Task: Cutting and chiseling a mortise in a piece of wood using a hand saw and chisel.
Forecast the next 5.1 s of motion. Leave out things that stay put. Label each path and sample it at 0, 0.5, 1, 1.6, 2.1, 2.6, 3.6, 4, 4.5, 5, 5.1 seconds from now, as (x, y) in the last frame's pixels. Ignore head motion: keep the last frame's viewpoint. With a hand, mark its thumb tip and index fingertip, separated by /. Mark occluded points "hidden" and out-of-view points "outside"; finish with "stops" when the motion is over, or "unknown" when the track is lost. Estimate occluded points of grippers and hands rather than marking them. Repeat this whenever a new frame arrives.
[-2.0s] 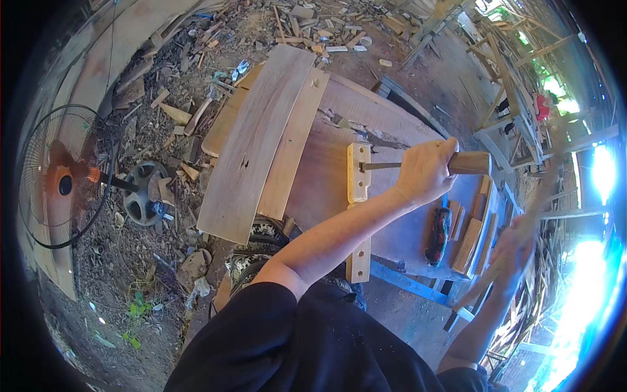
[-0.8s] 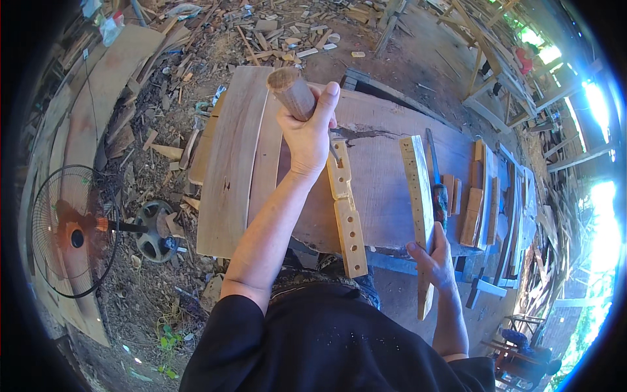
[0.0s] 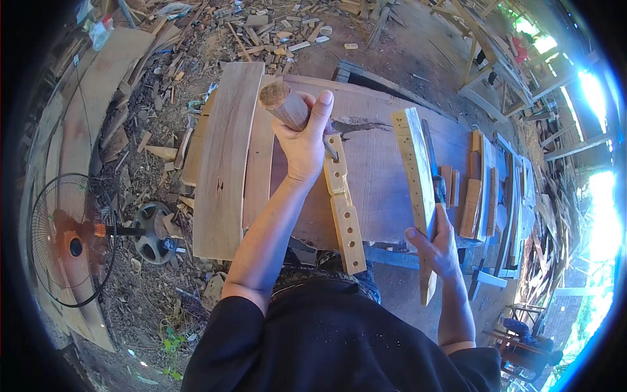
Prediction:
chisel with wooden handle: (297, 115) (329, 109) (353, 103) (349, 116) (275, 117) (247, 136) (172, 193) (162, 204) (180, 184) (361, 131) (377, 131)
wooden striking plank: (422, 196) (526, 137) (442, 127) (456, 143) (407, 186) (418, 189) (418, 189) (418, 189) (418, 189) (421, 201) (424, 204)
notched wood piece with drilled holes: (342, 201) (342, 201) (342, 201) (342, 201) (342, 201) (342, 201) (344, 200) (343, 181) (343, 169) (353, 165) (353, 165)
left hand: (326, 95)/(312, 108) (359, 97)/(348, 110) (378, 96)/(371, 103) (374, 107)/(366, 111) (295, 87)/(282, 100) (265, 91)/(260, 107) (140, 158)/(146, 177) (130, 172)/(140, 192) (147, 148)/(155, 170) (387, 109)/(371, 115) (407, 113)/(390, 119)
right hand: (408, 229)/(422, 217) (469, 167)/(485, 132) (435, 179)/(453, 143) (424, 191)/(446, 161) (388, 196)/(407, 192) (381, 176)/(385, 159) (349, 204)/(341, 189) (354, 190)/(352, 170) (357, 184)/(362, 158) (400, 211)/(420, 199) (403, 214)/(419, 204)

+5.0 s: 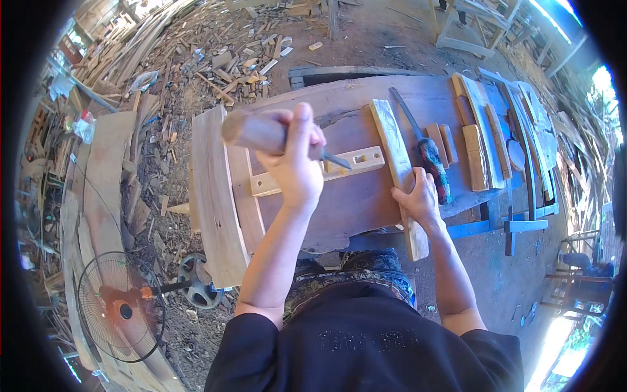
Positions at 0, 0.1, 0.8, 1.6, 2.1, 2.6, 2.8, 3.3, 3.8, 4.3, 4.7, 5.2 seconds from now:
chisel with wooden handle: (281, 140) (298, 132) (336, 119) (385, 108) (403, 107) (413, 108) (406, 110) (409, 111) (417, 123) (417, 129) (422, 138) (432, 143)
wooden striking plank: (401, 174) (405, 176) (446, 168) (560, 125) (463, 105) (559, 154) (556, 134) (482, 121) (587, 158) (485, 127) (556, 128) (497, 165)
left hand: (295, 108)/(287, 120) (318, 100)/(309, 114) (364, 97)/(352, 109) (407, 105)/(398, 112) (419, 109)/(412, 105) (425, 108)/(414, 104) (419, 109)/(410, 103) (427, 126)/(420, 122) (422, 140)/(421, 129) (427, 146)/(426, 132) (432, 156)/(438, 141) (434, 158)/(434, 144)
right hand: (399, 189)/(417, 169) (402, 192)/(417, 175) (438, 215)/(442, 195) (528, 141)/(532, 115) (492, 173)/(499, 131) (529, 174)/(546, 129) (532, 172)/(542, 131) (519, 186)/(526, 144) (545, 185)/(553, 141) (513, 207)/(529, 154) (533, 207)/(547, 159) (502, 227)/(520, 185)

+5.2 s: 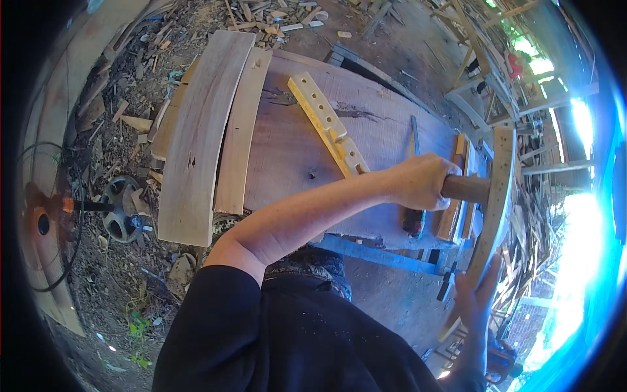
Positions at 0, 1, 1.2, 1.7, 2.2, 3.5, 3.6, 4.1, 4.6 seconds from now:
chisel with wooden handle: (447, 186) (440, 208) (442, 208) (437, 206) (438, 211) (435, 212) (436, 208) (430, 223) (425, 212)
wooden striking plank: (492, 230) (489, 243) (509, 274) (517, 271) (480, 253) (486, 253) (521, 291) (474, 251) (506, 279)
notched wood piece with drilled holes: (334, 134) (334, 134) (334, 134) (334, 134) (334, 134) (334, 134) (334, 134) (333, 115) (331, 114)
left hand: (443, 199)/(447, 188) (434, 220)/(441, 205) (437, 222)/(443, 208) (435, 219)/(441, 205) (433, 222)/(440, 208) (428, 222)/(434, 212) (430, 220)/(436, 210) (423, 234)/(427, 225) (418, 222)/(423, 214)
right hand: (468, 277)/(491, 251) (461, 282)/(481, 263) (463, 287)/(485, 270) (479, 291)/(500, 274) (453, 286)/(472, 268) (459, 286)/(479, 271) (488, 291)/(506, 277) (457, 282)/(467, 271) (472, 292)/(485, 283)

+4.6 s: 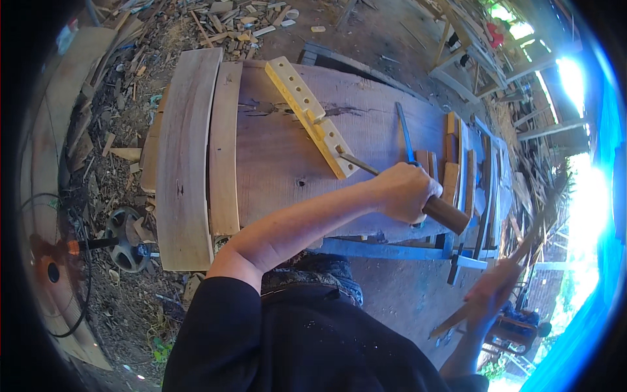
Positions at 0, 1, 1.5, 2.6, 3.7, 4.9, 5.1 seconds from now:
chisel with wooden handle: (423, 202) (372, 216) (312, 133) (321, 143) (261, 150) (287, 143) (290, 135)
wooden striking plank: (514, 260) (409, 212) (334, 183) (326, 202) (378, 208) (404, 172) (558, 212)
notched wood piece with drilled holes: (312, 117) (303, 114) (307, 148) (316, 159) stops
left hand: (418, 214)/(422, 204) (396, 226)/(384, 208) (363, 137)/(334, 149) (354, 128)/(332, 148) (210, 144)/(268, 122) (321, 123)/(305, 131) (325, 126)/(305, 128)
right hand: (481, 277)/(494, 266) (397, 237)/(411, 233) (328, 208)/(346, 189) (320, 225)/(339, 207) (368, 246)/(384, 230) (426, 227)/(455, 143) (493, 217)/(514, 108)

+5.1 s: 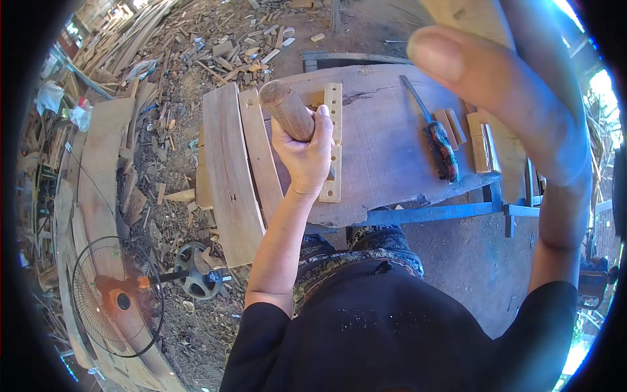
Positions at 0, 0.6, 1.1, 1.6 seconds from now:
chisel with wooden handle: (300, 124) (309, 127) (314, 130) (336, 117)
wooden striking plank: (495, 69) (356, 67) (338, 93) (413, 65)
left hand: (324, 109)/(310, 116) (330, 115)/(316, 112) (337, 114)/(319, 107) (357, 113)/(342, 109)
right hand: (405, 95)/(402, 20) (398, 151)/(386, 82) (380, 159)/(384, 79) (434, 152)/(435, 80)

